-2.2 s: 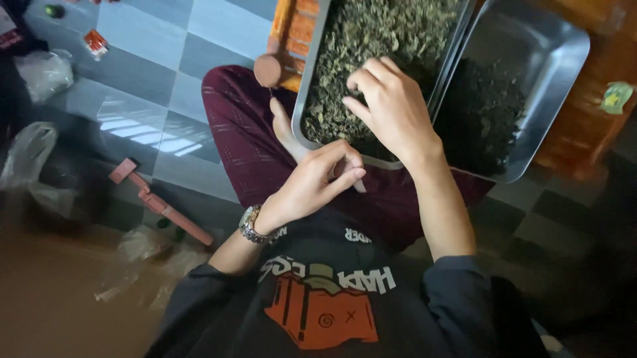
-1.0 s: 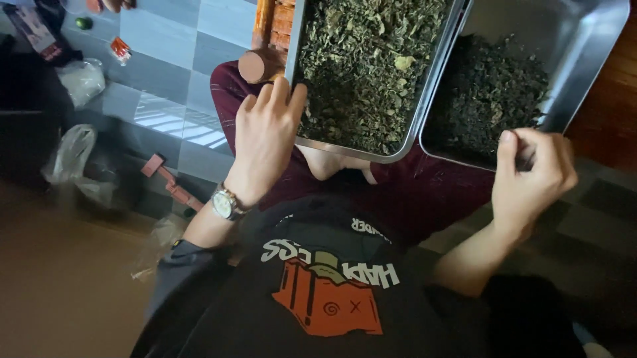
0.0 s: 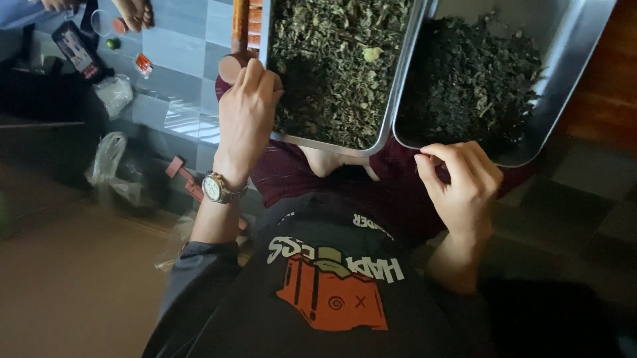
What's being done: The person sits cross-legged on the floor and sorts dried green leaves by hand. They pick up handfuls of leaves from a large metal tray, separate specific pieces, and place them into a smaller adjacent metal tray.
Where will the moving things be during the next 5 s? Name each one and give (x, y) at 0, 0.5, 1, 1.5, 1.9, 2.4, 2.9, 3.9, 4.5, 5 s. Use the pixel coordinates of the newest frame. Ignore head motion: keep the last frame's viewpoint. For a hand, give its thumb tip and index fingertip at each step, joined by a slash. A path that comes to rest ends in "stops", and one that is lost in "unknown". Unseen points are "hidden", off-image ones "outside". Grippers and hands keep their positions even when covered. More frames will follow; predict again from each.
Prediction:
small dried leaf piece: hidden (265, 104) (255, 123) (356, 107) hidden hidden hidden hidden hidden hidden
left hand: (277, 88)/(271, 91) (268, 104)/(266, 109) (258, 124)/(260, 128) (245, 119)/(244, 117) (271, 138)/(278, 148) (272, 140)/(278, 152) (271, 141)/(276, 153) (281, 118)/(269, 108) (283, 108)/(276, 111) (301, 110)/(289, 115)
right hand: (421, 146)/(424, 150) (339, 133)/(342, 132) (258, 117)/(253, 118) (359, 102)/(356, 104) (313, 113)/(314, 112) (304, 105)/(305, 106) (298, 103)/(296, 108) (307, 119)/(304, 106) (302, 107)/(304, 110) (315, 107)/(318, 115)

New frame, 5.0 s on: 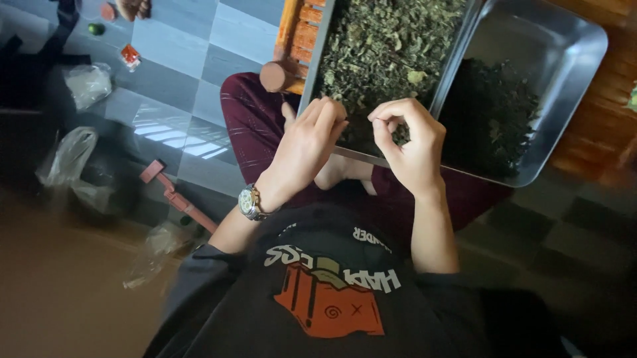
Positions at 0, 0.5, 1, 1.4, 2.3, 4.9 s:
small dried leaf piece: (370, 120) (422, 133) (473, 141) hidden hidden hidden
left hand: (347, 118)/(334, 121) (390, 123)/(387, 126) (447, 134)/(454, 126) (451, 148)/(458, 132) (422, 142)/(423, 132) (430, 36)/(437, 16)
right hand: (375, 116)/(378, 123) (429, 130)/(431, 135) (476, 138)/(482, 140) (480, 141)/(488, 136) (495, 143)/(502, 134) (465, 150)/(468, 144)

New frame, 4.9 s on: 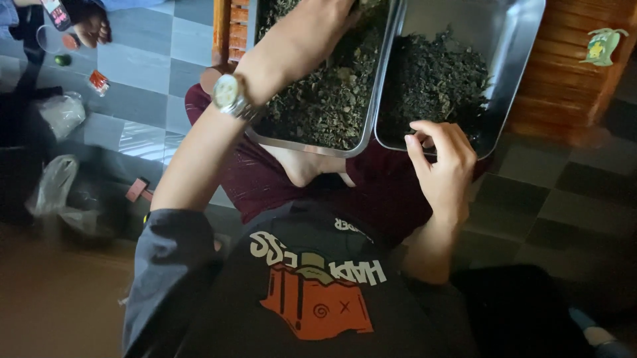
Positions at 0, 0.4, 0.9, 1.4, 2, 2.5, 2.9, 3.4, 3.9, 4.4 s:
small dried leaf piece: hidden hidden hidden hidden hidden (340, 116) (406, 112) hidden hidden hidden
small dried leaf piece: hidden hidden hidden hidden hidden hidden (307, 123) (336, 122) (325, 121) (323, 123)
left hand: (356, 24)/(358, 3) (321, 106)/(331, 78) (310, 133)/(308, 133) (308, 116)/(301, 111) (311, 117)/(299, 117) (310, 120)/(301, 117) (309, 121)/(304, 119) (333, 126)/(329, 120) (320, 123)/(322, 115) (310, 124)/(313, 119)
right hand: (412, 133)/(414, 126) (400, 131)/(400, 125) (349, 117)/(355, 114) (337, 108)/(343, 107) (322, 113)/(325, 107) (346, 111)/(349, 110) (411, 110)/(414, 110) (341, 118)/(339, 119) (331, 119)/(331, 119) (335, 120)/(335, 121)

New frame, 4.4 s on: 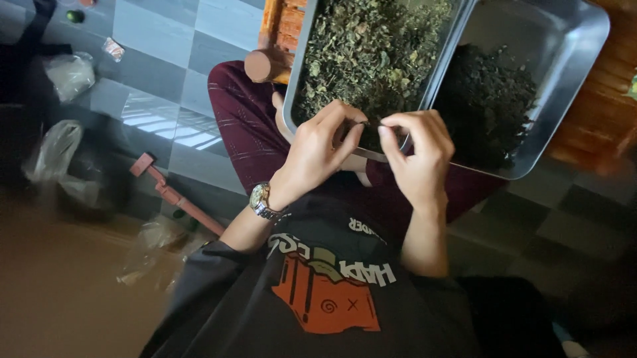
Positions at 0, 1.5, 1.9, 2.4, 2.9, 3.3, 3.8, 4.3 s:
dried leaf piece with stem: hidden hidden hidden hidden hidden (390, 100) (353, 105) (387, 124)
left hand: (359, 122)/(364, 117) (408, 74)/(413, 64) (402, 84)/(406, 66) (403, 67)/(404, 69) (400, 76)/(401, 77) (389, 97)/(388, 97) (344, 102)/(355, 104) (363, 132)/(369, 122)
right hand: (384, 121)/(385, 122) (493, 149)/(492, 153) (491, 154)/(490, 157) (486, 154)/(486, 157) (478, 153)/(479, 156) (450, 147)/(454, 149) (354, 111)/(357, 95) (403, 118)/(403, 118)

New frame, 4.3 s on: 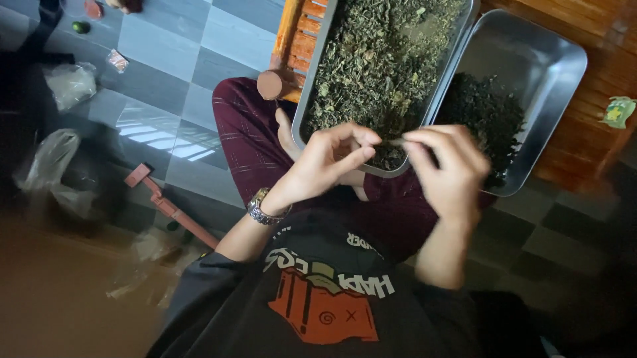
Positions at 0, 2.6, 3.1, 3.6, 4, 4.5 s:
left hand: (373, 148)/(378, 139) (375, 165)/(380, 155) (394, 79)/(391, 71) (400, 59)/(392, 52) (386, 131)/(376, 135) (377, 157)/(371, 156)
right hand: (409, 136)/(410, 136) (396, 11)/(405, 28) (496, 136)/(491, 133) (486, 141)/(487, 140) (433, 79)/(448, 63) (422, 69)/(433, 67)

